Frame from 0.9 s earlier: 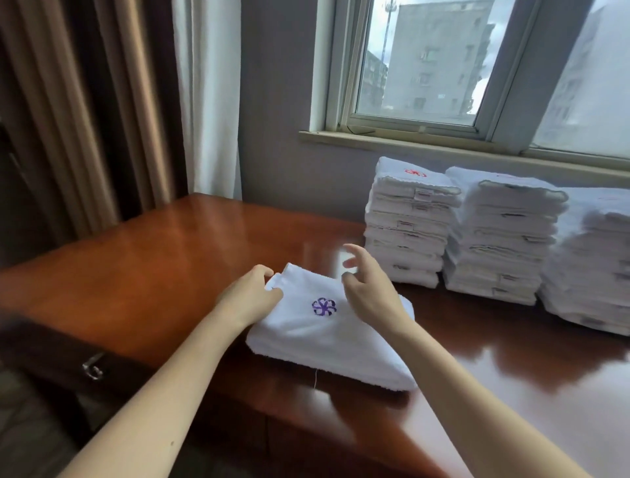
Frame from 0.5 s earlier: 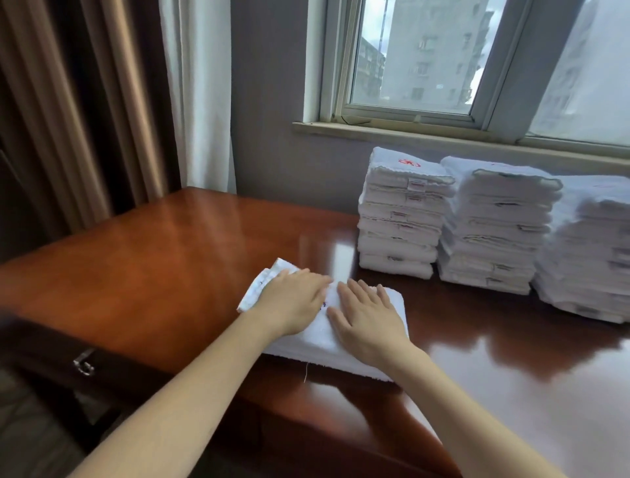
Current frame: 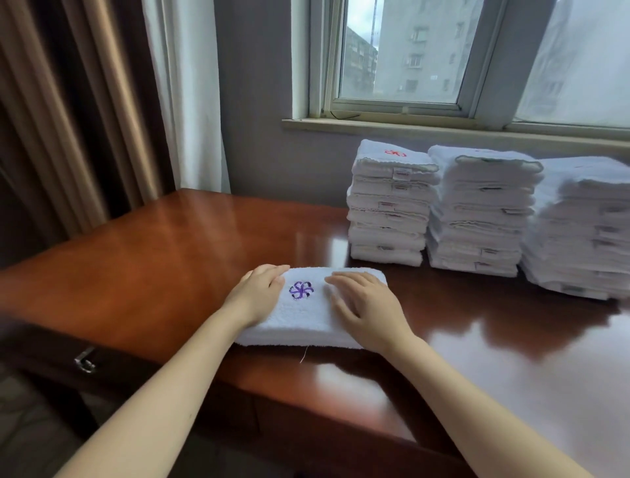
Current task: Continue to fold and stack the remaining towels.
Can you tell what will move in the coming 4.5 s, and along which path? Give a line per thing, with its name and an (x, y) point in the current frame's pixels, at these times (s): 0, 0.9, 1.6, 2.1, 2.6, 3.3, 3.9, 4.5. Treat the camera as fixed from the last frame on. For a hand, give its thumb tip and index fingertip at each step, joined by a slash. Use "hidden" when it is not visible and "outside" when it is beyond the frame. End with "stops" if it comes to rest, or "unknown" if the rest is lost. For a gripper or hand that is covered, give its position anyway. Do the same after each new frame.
white towel with purple flower: (307, 306) (400, 342) (408, 356) (417, 313) (416, 143) (407, 109) (402, 138) (391, 150)
left hand: (278, 275)/(287, 265) (357, 337)/(345, 352) (368, 369)/(374, 310) (371, 334)/(387, 263) (375, 157)/(392, 103) (377, 112)/(383, 94) (372, 139)/(380, 122) (365, 151)/(369, 139)
right hand: (333, 294)/(326, 277) (441, 335)/(429, 321) (459, 368)/(442, 319) (474, 345)/(463, 271) (465, 169)/(454, 109) (446, 107)/(429, 98) (440, 145)/(425, 133) (423, 156)/(417, 149)

